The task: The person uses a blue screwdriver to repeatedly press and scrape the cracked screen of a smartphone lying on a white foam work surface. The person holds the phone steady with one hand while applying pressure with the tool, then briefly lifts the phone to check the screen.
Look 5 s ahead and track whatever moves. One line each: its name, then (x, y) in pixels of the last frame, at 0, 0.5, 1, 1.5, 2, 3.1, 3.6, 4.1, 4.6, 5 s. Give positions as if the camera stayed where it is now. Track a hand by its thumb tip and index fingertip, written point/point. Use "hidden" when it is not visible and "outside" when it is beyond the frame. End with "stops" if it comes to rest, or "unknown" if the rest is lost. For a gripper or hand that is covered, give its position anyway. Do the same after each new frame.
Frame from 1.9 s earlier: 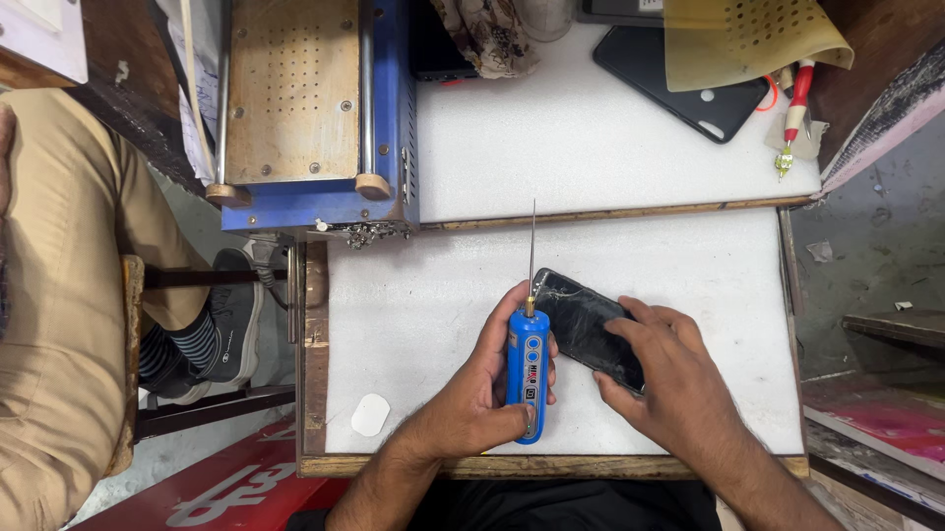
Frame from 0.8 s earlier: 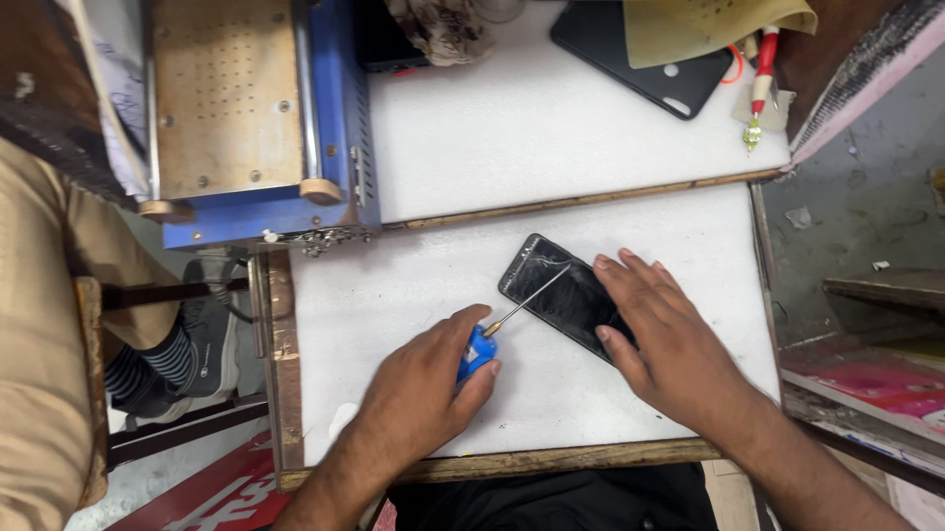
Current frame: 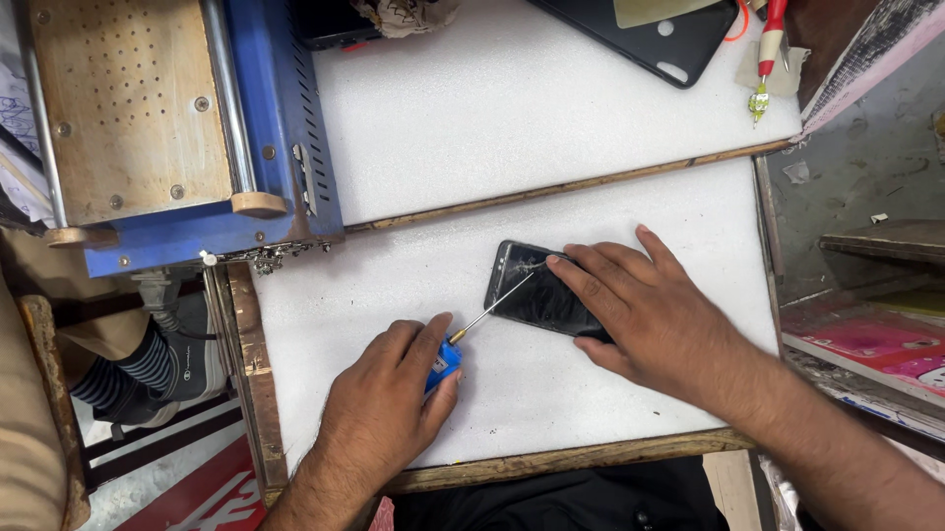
blue electric screwdriver tool: (446, 353) (488, 386) (501, 389) (501, 390) (499, 388) (492, 384) (488, 384) (487, 386) (483, 382) (479, 379)
left hand: (456, 380)/(441, 315) (494, 414)/(481, 348) (501, 419)/(497, 353) (502, 419)/(496, 354) (497, 416)/(493, 353) (492, 411)/(480, 352) (490, 411)/(476, 355) (487, 415)/(475, 359) (485, 408)/(469, 357) (482, 404)/(463, 354)
right hand: (578, 354)/(551, 260) (559, 343)/(564, 267) (587, 350)/(556, 293) (600, 336)/(556, 294) (612, 324)/(555, 290) (591, 342)/(554, 290) (580, 343)/(556, 289) stops

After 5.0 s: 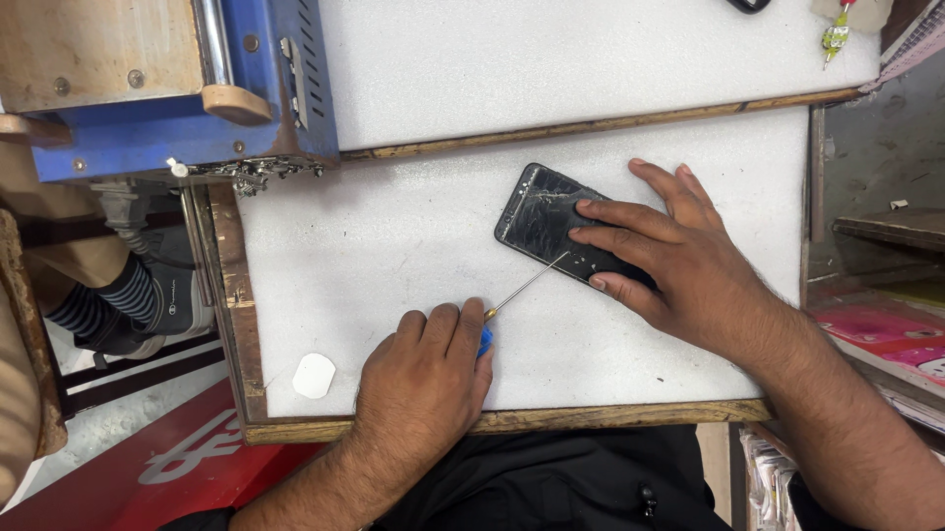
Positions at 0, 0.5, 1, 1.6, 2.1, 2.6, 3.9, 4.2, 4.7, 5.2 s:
blue electric screwdriver tool: (486, 332) (480, 328) (476, 326) (474, 324) (473, 323) (469, 318) (467, 318) (468, 318) (465, 318) (459, 318)
left hand: (487, 357)/(471, 304) (483, 354)/(462, 302) (481, 352)/(456, 302) (477, 345)/(454, 301) (475, 342)/(451, 300) (473, 338)/(446, 299) (473, 337)/(444, 298) (472, 341)/(444, 299) (469, 338)/(440, 299) (465, 336)/(436, 298)
right hand: (594, 296)/(577, 238) (592, 294)/(577, 236) (553, 276)/(539, 223) (554, 275)/(540, 222) (555, 275)/(539, 219) (554, 274)/(540, 218) (529, 251)/(518, 225) (531, 250)/(520, 224) (532, 251)/(519, 223) (535, 255)/(526, 209)

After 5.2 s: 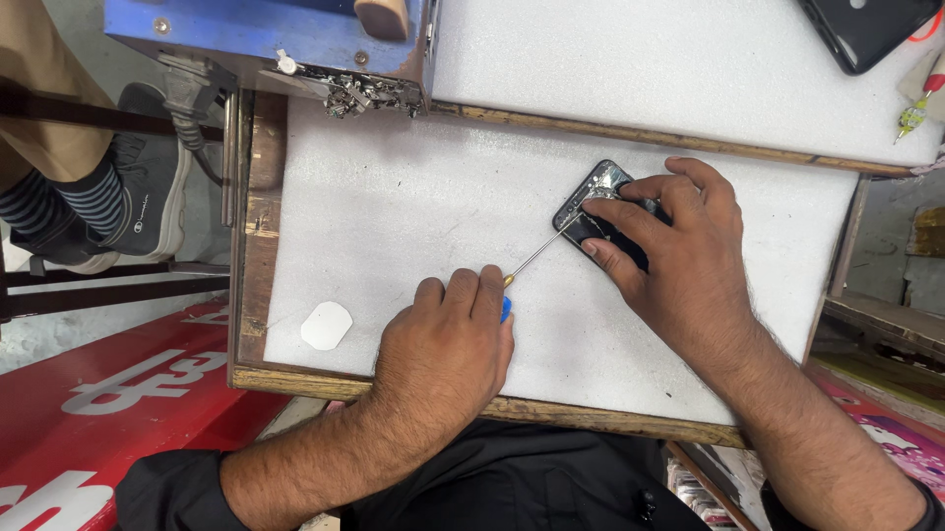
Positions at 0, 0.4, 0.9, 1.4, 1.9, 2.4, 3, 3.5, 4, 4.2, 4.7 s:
blue electric screwdriver tool: (505, 301) (504, 301) (504, 299) (505, 299) (497, 285) (572, 426) (501, 340) (498, 277) stops
black smartphone with cracked screen: (628, 240) (627, 242) (627, 241) (628, 242) (636, 255) (655, 248) (655, 248) (662, 248) (669, 287) stops
left hand: (506, 320)/(485, 276) (504, 324)/(481, 278) (506, 322)/(480, 276) (504, 324)/(480, 276) (509, 317)/(495, 248) (572, 475)/(583, 424) (504, 382)/(506, 331) (508, 308)/(514, 250) (509, 315)/(521, 253) stops
right hand: (588, 258)/(594, 211) (588, 258)/(591, 215) (589, 259)/(593, 216) (589, 259)/(594, 216) (597, 257)/(616, 195) (676, 441)/(698, 420) outside (646, 299)/(673, 210) (683, 334)/(678, 252) stops

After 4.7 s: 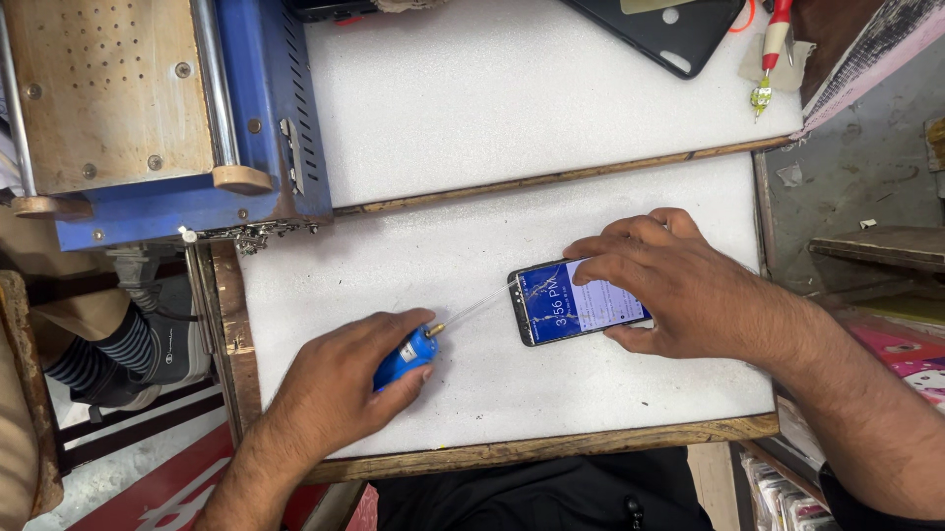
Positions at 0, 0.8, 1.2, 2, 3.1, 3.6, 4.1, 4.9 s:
blue electric screwdriver tool: (419, 344) (456, 369) (456, 362) (452, 360) (448, 364) (447, 361) stops
left hand: (431, 376)/(431, 309) (459, 396)/(456, 342) (459, 388)/(454, 336) (456, 382)/(449, 331) (453, 386)/(444, 336) (452, 384)/(443, 336) (452, 383)/(442, 331) (452, 378)/(440, 329)
right hand: (604, 339)/(564, 273) (549, 342)/(557, 286) (546, 342)/(547, 290) (543, 344)/(541, 285) stops

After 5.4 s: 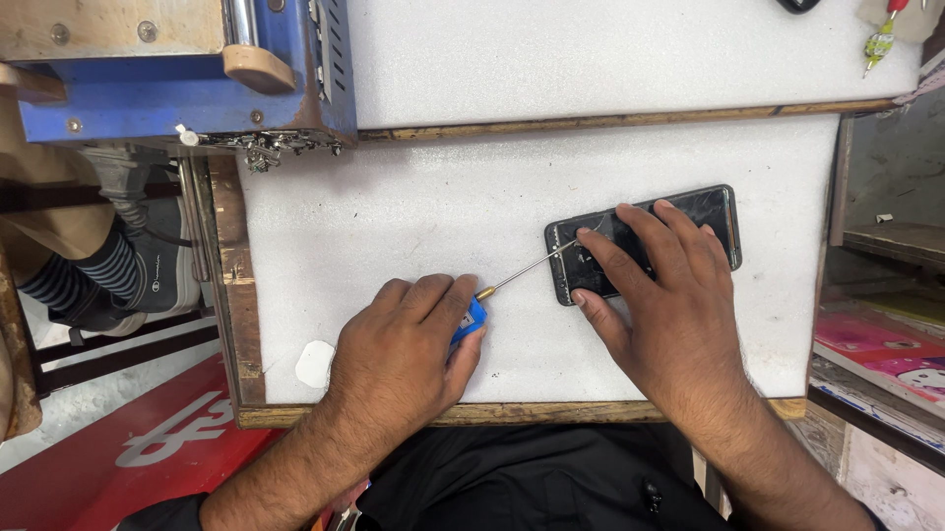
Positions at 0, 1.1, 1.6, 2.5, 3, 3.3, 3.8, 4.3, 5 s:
blue electric screwdriver tool: (472, 310) (541, 440) (515, 305) (521, 307) (520, 306) (520, 304) (518, 301) (514, 295) (499, 302)
black smartphone with cracked screen: (642, 245) (689, 254) (689, 254) (664, 247) (664, 248) (661, 248) stops
left hand: (476, 337)/(464, 282) (535, 472)/(555, 411) (512, 338)/(532, 276) (509, 336)/(526, 281) (511, 333)/(524, 279) (511, 331)/(523, 277) (510, 326)/(522, 272) (508, 321)/(516, 268) (496, 328)/(506, 272)
right hand: (577, 305)/(586, 237) (776, 463)/(797, 449) outside (594, 306)/(618, 239) (596, 306)/(619, 239) (595, 306)/(618, 239) (592, 306)/(617, 239) (592, 306)/(618, 239) (600, 316)/(623, 229)

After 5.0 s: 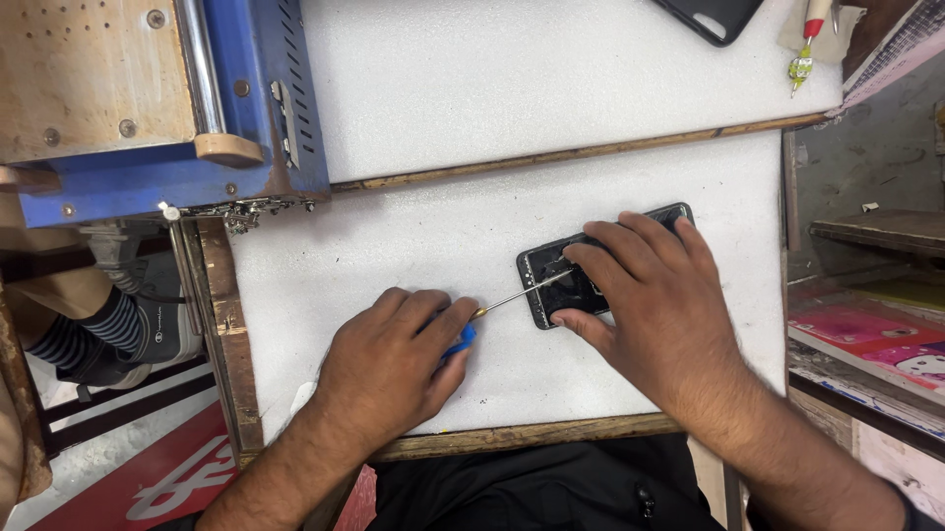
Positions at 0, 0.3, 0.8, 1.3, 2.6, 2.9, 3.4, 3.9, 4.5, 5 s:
blue electric screwdriver tool: (465, 330) (452, 359) (446, 347) (485, 394) (477, 319) (477, 317) (473, 310) stops
left hand: (465, 355)/(469, 301) (451, 392)/(459, 328) (450, 380)/(457, 312) (484, 431)/(501, 364) (474, 353)/(488, 294) (473, 346)/(489, 295) (472, 343)/(483, 292) (471, 340)/(479, 286) stops
right hand: (563, 333)/(575, 250) (570, 325)/(567, 230) (587, 332)/(568, 245) (573, 397)/(576, 352) (823, 317)/(847, 290) (652, 317)/(673, 262) (557, 309)/(580, 243) stops

